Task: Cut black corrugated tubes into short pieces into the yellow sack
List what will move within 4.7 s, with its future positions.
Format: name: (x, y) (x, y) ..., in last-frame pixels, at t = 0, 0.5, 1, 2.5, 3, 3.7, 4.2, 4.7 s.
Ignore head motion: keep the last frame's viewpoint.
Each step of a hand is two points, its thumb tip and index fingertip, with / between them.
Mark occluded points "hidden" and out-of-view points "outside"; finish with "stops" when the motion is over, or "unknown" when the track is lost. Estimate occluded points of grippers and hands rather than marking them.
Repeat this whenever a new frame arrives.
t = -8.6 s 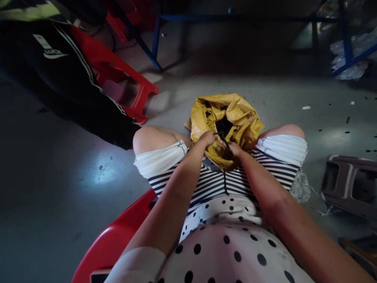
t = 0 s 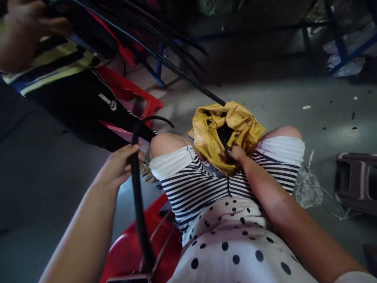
black scissors: (227, 147) (251, 128) (254, 126) (225, 141) (226, 142) (237, 150) (263, 174) (255, 166)
black corrugated tube: (135, 169) (203, 138) (196, 140) (197, 147) (202, 154) (210, 151) (230, 162) (226, 158)
left hand: (143, 145)/(143, 147) (201, 129)/(194, 133) (192, 131)/(189, 137) (216, 150)/(219, 146) (220, 159)/(218, 149) (133, 227)/(97, 236) (230, 169)/(235, 164) (246, 170)/(255, 163)
right hand: (222, 150)/(229, 152) (249, 118)/(243, 127) (251, 117)/(248, 125) (216, 145)/(223, 146) (218, 148)/(223, 145) (226, 150)/(235, 150) (252, 176)/(256, 175) (252, 172)/(255, 170)

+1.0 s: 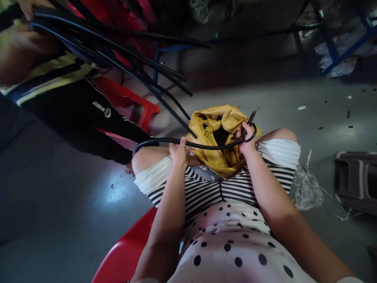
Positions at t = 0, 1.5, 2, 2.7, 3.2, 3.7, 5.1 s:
black scissors: (248, 128) (220, 144) (221, 145) (233, 153) (257, 176) (248, 168) (251, 190)
black corrugated tube: (191, 144) (193, 151) (198, 158) (205, 154) (224, 166) (220, 161) (208, 185)
left hand: (187, 135)/(184, 141) (212, 154)/(215, 149) (216, 162)/(214, 152) (126, 235)/(88, 245) (225, 172)/(230, 166) (241, 173)/(249, 165) (221, 207)/(228, 201)
right hand: (245, 120)/(242, 127) (211, 148)/(219, 149) (214, 151)/(219, 148) (222, 153)/(231, 153) (246, 179)/(250, 178) (246, 175)/(248, 173) (238, 191)/(239, 193)

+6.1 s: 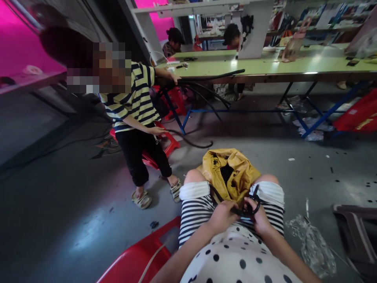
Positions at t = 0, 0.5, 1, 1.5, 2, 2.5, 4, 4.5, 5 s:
black scissors: (253, 202) (250, 202) (244, 199) (238, 196) (242, 201) (235, 89) (227, 199) (229, 207) (230, 113)
black corrugated tube: (218, 197) (202, 174) (196, 165) (204, 175) (207, 185) (208, 184) (193, 168) (199, 167) (196, 170)
left hand: (238, 217)/(239, 210) (214, 183)/(221, 183) (209, 175)/(213, 173) (218, 194)/(222, 193) (229, 192)/(231, 190) (226, 189)/(226, 189) (209, 168)/(208, 167) (214, 172)/(212, 171) (215, 171)/(213, 170)
right hand: (244, 197)/(247, 202) (241, 199)/(243, 204) (233, 199)/(238, 205) (231, 203)/(236, 202) (236, 207)/(237, 203) (255, 76)/(224, 97) (223, 191)/(223, 207) (224, 205)/(225, 208) (224, 105)/(223, 116)

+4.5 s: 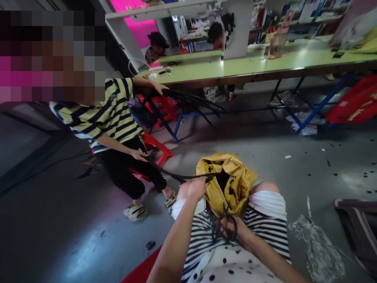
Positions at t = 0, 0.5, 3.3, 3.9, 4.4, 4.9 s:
black scissors: (226, 224) (213, 124) (240, 206) (236, 206) (234, 204) (233, 200)
black corrugated tube: (192, 179) (189, 183) (202, 193) (202, 191) (201, 189) (200, 188)
left hand: (208, 183)/(207, 182) (209, 182)/(207, 181) (222, 193)/(224, 189) (224, 190)/(224, 187) stops
right hand: (220, 223)/(222, 225) (205, 116)/(207, 128) (232, 207)/(237, 198) (229, 207)/(234, 200) (227, 203)/(232, 198) (225, 200)/(230, 197)

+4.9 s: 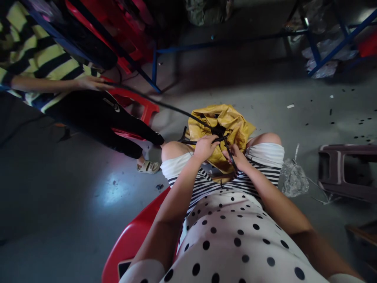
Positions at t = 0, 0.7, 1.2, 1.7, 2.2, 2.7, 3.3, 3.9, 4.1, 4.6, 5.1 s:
black scissors: (230, 153) (224, 154) stops
left hand: (218, 142)/(219, 139) (210, 149)/(210, 148) (210, 147)/(209, 145) (213, 148)/(212, 146) (210, 150)/(211, 147) (209, 147)/(210, 144) (212, 149)/(213, 146) (209, 149)/(211, 147) (209, 147)/(209, 145) (212, 150)/(213, 148) (209, 151)/(211, 149)
right hand: (222, 153)/(227, 150) (216, 153)/(224, 154) (217, 153)/(223, 154) (217, 153)/(222, 153) (215, 154)/(222, 155) (215, 154)/(220, 153) (216, 154)/(221, 154) (216, 154)/(221, 155) (216, 153)/(221, 153) (216, 155)/(221, 155) (216, 157)/(220, 156)

